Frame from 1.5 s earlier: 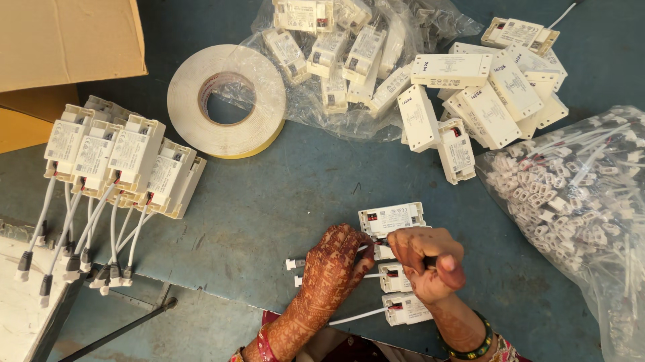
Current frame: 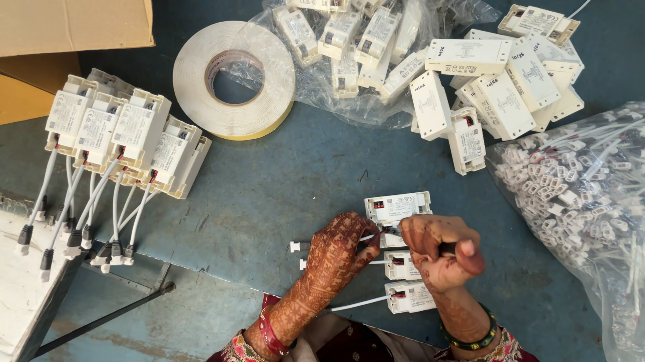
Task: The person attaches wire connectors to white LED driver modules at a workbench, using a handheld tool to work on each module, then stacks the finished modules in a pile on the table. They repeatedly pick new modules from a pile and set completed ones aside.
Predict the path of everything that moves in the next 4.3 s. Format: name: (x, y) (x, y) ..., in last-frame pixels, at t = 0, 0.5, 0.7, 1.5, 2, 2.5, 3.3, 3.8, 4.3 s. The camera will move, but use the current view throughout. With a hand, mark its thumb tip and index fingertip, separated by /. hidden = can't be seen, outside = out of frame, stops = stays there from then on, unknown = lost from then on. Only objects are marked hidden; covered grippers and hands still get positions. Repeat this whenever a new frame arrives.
black-handled hand tool: (439, 246) (432, 254) (417, 261) (471, 218) (471, 211) (463, 194) outside hidden hidden
left hand: (378, 249)/(372, 230) (374, 250)/(370, 232) (374, 252)/(371, 234) (369, 229)/(368, 221) (361, 233)/(365, 228) (342, 209)/(340, 195) (307, 216)/(306, 211) (313, 219)/(315, 210) (319, 222)/(320, 210)
right hand: (473, 242)/(437, 259) (462, 252)/(434, 264) (441, 261)/(422, 268) (549, 210)/(484, 237) (542, 201)/(476, 226) (541, 162)/(488, 198) outside (580, 265)/(615, 243) (581, 242)/(609, 218)

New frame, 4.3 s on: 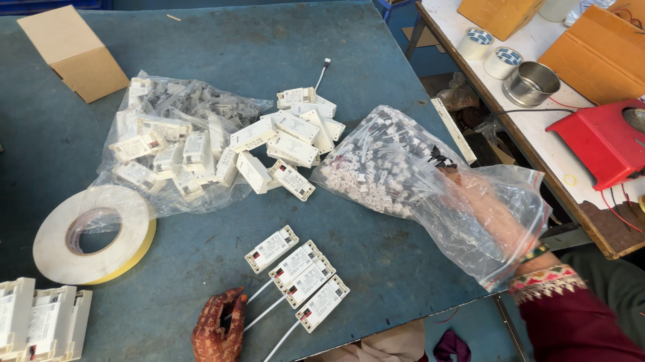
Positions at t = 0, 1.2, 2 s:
left hand: (243, 301)/(238, 290) (251, 295)/(248, 288) (215, 298)/(194, 292)
right hand: (435, 195)/(437, 170) (570, 275)/(569, 281) (255, 233)/(252, 194)

